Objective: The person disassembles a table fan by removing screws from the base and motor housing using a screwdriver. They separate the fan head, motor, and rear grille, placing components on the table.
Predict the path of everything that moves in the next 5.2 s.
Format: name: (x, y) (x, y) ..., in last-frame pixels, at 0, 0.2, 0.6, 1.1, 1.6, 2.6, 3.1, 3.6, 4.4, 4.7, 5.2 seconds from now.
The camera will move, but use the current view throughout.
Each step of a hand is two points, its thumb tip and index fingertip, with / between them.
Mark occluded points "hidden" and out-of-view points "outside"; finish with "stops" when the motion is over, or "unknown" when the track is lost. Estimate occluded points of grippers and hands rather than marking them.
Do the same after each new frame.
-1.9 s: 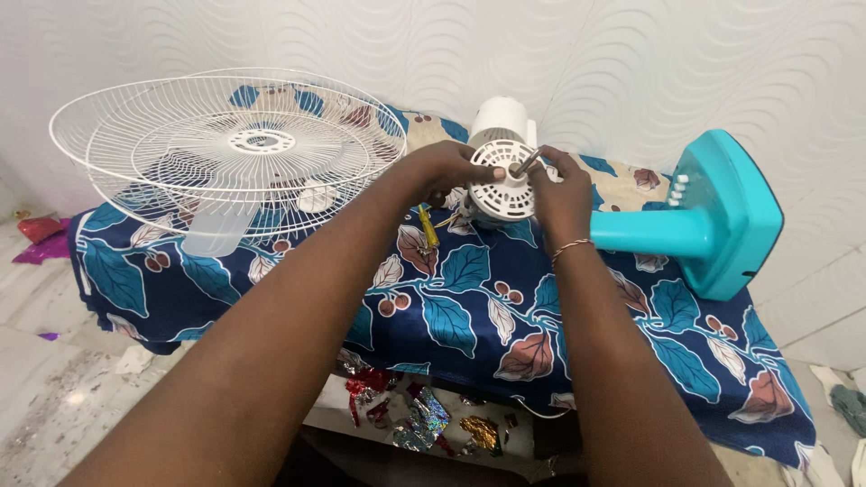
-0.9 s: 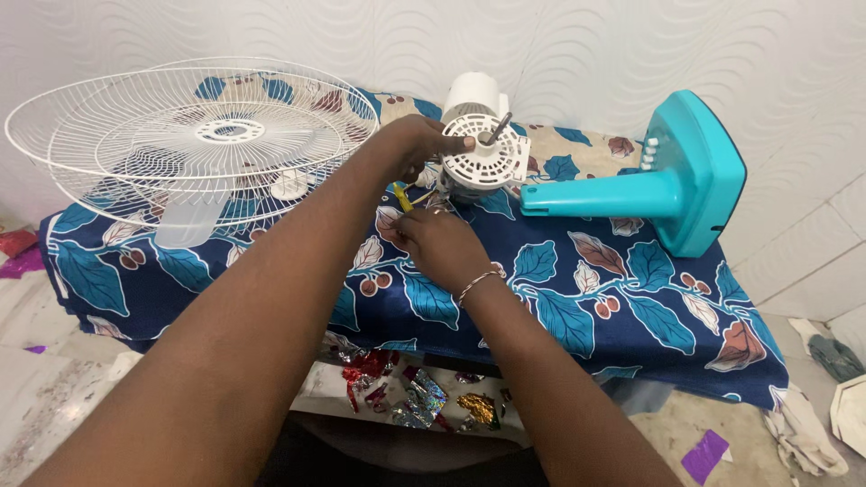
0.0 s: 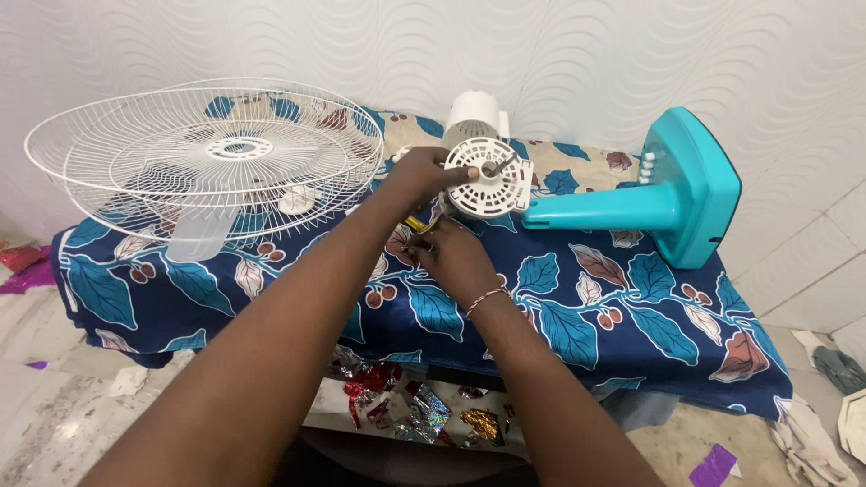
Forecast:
fan motor with white vented cover: (486, 180) (486, 181) (482, 177) (482, 182) (487, 206) (484, 227) (482, 232) (480, 217) stops
left hand: (475, 177)/(456, 167) (474, 179)/(455, 168) (470, 173)/(451, 171) (472, 177)/(450, 170) (477, 205)/(458, 172) (489, 262)/(468, 195) (487, 238)/(468, 184) (478, 207)/(472, 187) stops
right hand: (414, 255)/(414, 244) (419, 249)/(417, 233) (422, 257)/(418, 249) (444, 263)/(447, 257) (555, 219)/(547, 220) (528, 220)/(533, 219) stops

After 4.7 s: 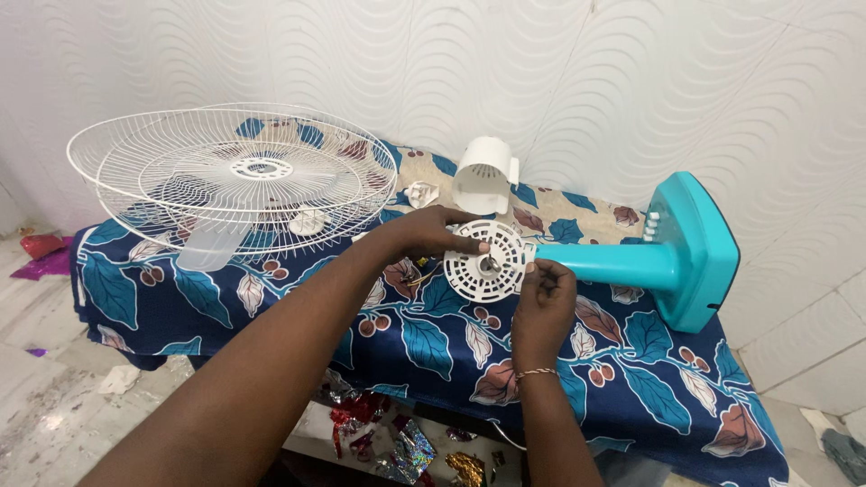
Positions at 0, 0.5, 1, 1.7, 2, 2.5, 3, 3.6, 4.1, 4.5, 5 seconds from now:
fan motor with white vented cover: (486, 261) (486, 261) (488, 257) (485, 255) (490, 246) (491, 236) (487, 225) (495, 227) (494, 225) (495, 223) (492, 217)
left hand: (485, 251)/(479, 227) (484, 251)/(476, 227) (486, 248)/(478, 228) (486, 243)/(476, 231) (489, 231)/(468, 227) (488, 217)/(466, 228) (487, 191)/(459, 226) (485, 209)/(473, 211) (485, 205)/(469, 205) (484, 202)/(469, 207) (481, 198)/(470, 203)
right hand: (530, 265)/(536, 262) (532, 264)/(538, 261) (532, 264)/(537, 263) (517, 231)/(518, 223) (501, 215)/(500, 211) (499, 208)/(506, 204) (492, 194)/(505, 199) (500, 197)/(510, 202) (500, 193)/(509, 200) (499, 196)/(514, 202) (505, 178)/(509, 183)

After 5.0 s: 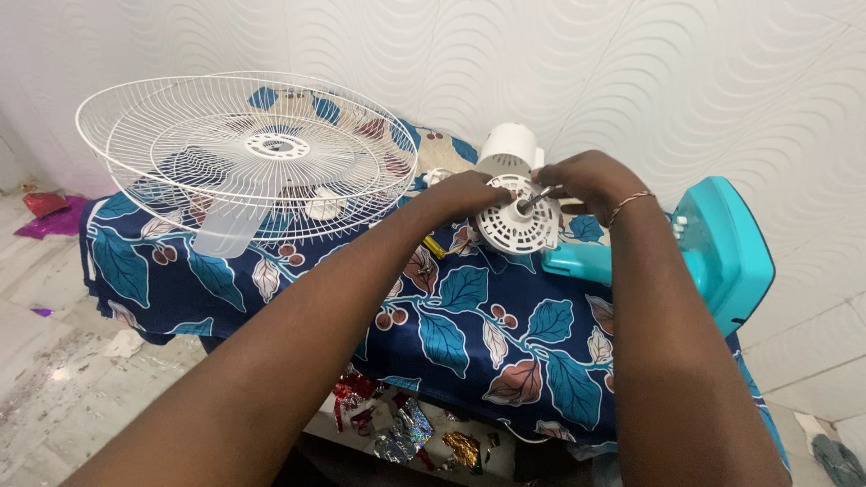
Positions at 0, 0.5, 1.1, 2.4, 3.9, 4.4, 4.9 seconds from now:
yellow-handled screwdriver: (432, 245) (432, 245) (427, 247) (629, 141) (557, 166) (553, 168) (565, 162)
right hand: (536, 178)/(538, 183) (484, 183)/(500, 185) (425, 263)/(428, 254) (688, 112)/(695, 78) (572, 131)/(572, 117) (560, 134)/(569, 121) (547, 160)/(565, 128)

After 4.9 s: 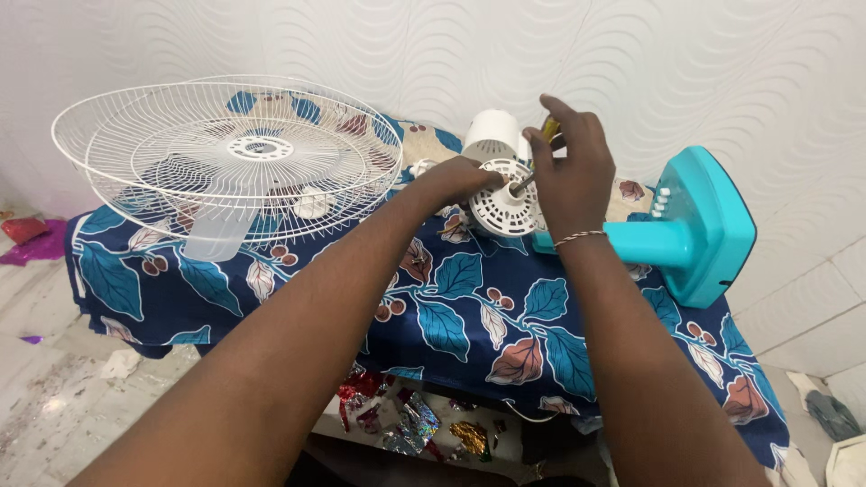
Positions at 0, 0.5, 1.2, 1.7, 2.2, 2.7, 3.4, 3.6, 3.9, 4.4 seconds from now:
yellow-handled screwdriver: (547, 133) (542, 144) (543, 143) (537, 132) (532, 113) (543, 112) (539, 113) (537, 115) (544, 123) (541, 134)
left hand: (498, 180)/(486, 185) (498, 181)/(485, 190) (499, 179)/(485, 187) (498, 180)/(484, 188) (498, 180)/(486, 189) (499, 176)/(482, 189) (497, 176)/(515, 154) (510, 169)/(506, 161) stops
right hand: (529, 131)/(544, 98) (538, 121)/(563, 87) (538, 122)/(563, 90) (535, 110)/(550, 79) (521, 107)/(529, 85) (533, 111)/(549, 84) (525, 117)/(545, 80) (529, 121)/(548, 77) (532, 119)/(558, 79) (553, 103)/(564, 77)

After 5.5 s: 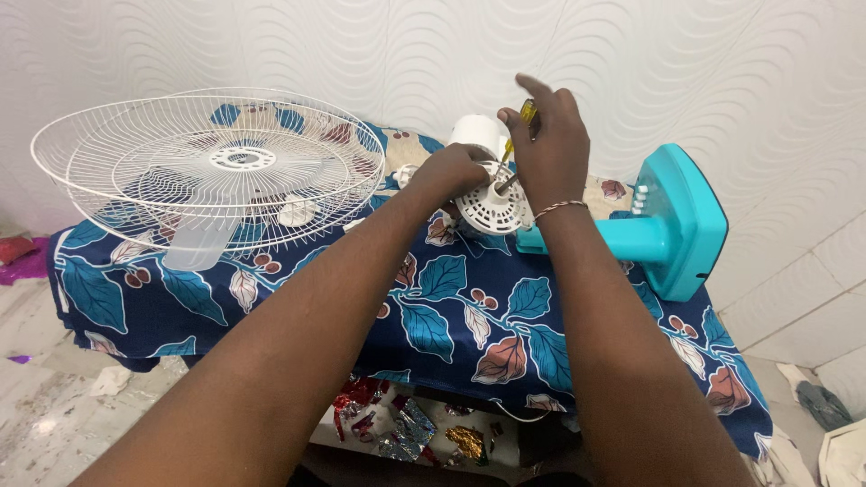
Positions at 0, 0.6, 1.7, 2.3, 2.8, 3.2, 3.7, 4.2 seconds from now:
left hand: (481, 180)/(487, 163) (489, 184)/(481, 107) (488, 181)/(493, 134) (488, 181)/(493, 136) (490, 185)/(488, 144) (488, 184)/(490, 148) (480, 181)/(489, 157) (484, 183)/(491, 159)
right hand: (507, 114)/(523, 83) (521, 118)/(526, 75) (514, 117)/(519, 84) (518, 118)/(522, 99) (503, 121)/(497, 94) (499, 116)/(504, 92) (502, 114)/(512, 93) (505, 123)/(505, 93)

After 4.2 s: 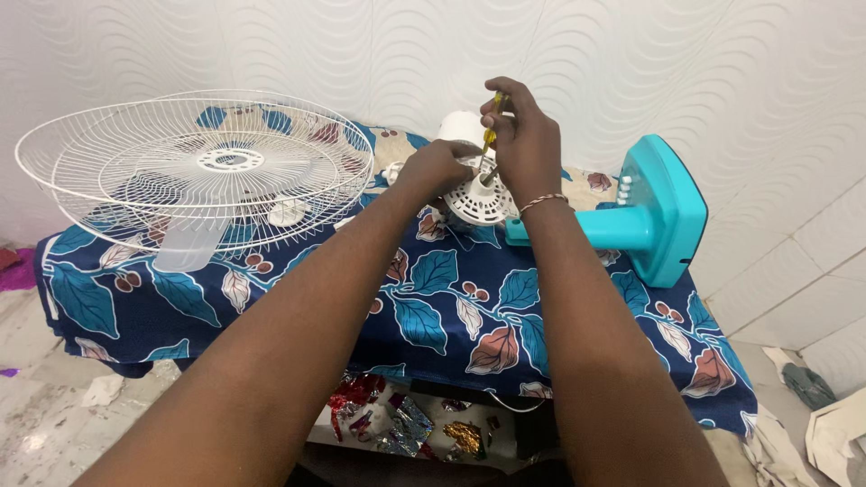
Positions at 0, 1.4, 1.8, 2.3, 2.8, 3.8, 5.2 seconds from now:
yellow-handled screwdriver: (490, 134) (503, 131) (483, 133) (486, 133) (486, 135) (491, 246) hidden
right hand: (490, 117)/(489, 87) (501, 107)/(507, 79) (474, 119)/(481, 87) (483, 111)/(488, 91) (487, 110)/(494, 92) (499, 237)/(510, 236) (483, 220)/(474, 223)

